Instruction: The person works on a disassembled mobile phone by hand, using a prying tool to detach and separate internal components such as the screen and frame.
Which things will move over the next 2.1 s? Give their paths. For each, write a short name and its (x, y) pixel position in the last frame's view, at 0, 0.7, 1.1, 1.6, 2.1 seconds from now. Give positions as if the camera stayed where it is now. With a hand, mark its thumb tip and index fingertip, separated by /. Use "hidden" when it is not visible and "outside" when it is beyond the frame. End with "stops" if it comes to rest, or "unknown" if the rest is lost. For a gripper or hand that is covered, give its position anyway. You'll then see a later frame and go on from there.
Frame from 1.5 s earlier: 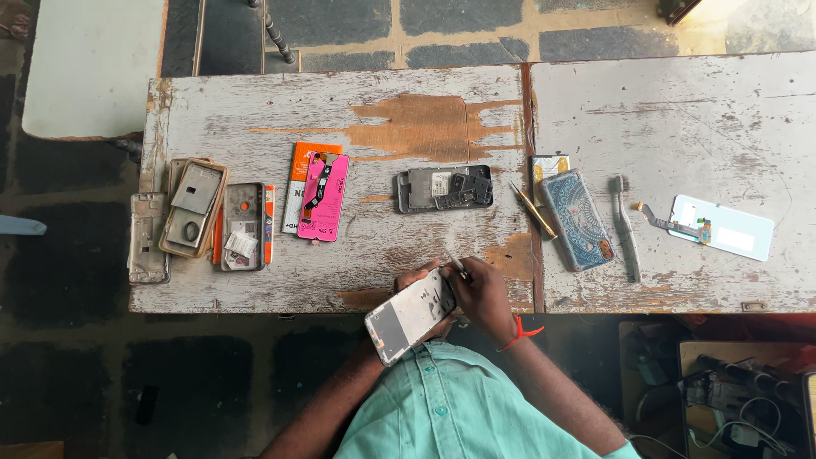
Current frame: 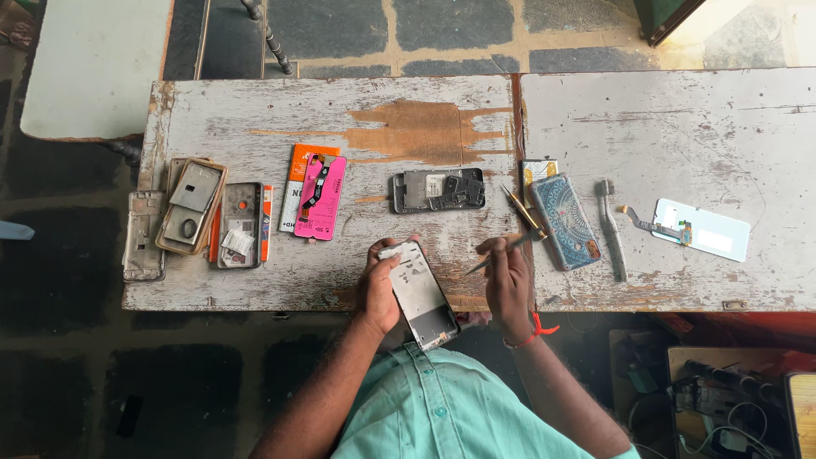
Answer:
white phone frame with dark edges: (420, 295) (403, 269) stops
thin metal prying tool: (497, 254) (495, 314) (491, 315) stops
left hand: (399, 259)/(395, 241) (388, 247)/(375, 226) stops
right hand: (500, 243)/(481, 248) (469, 307)/(475, 293) (465, 305)/(468, 295) stops

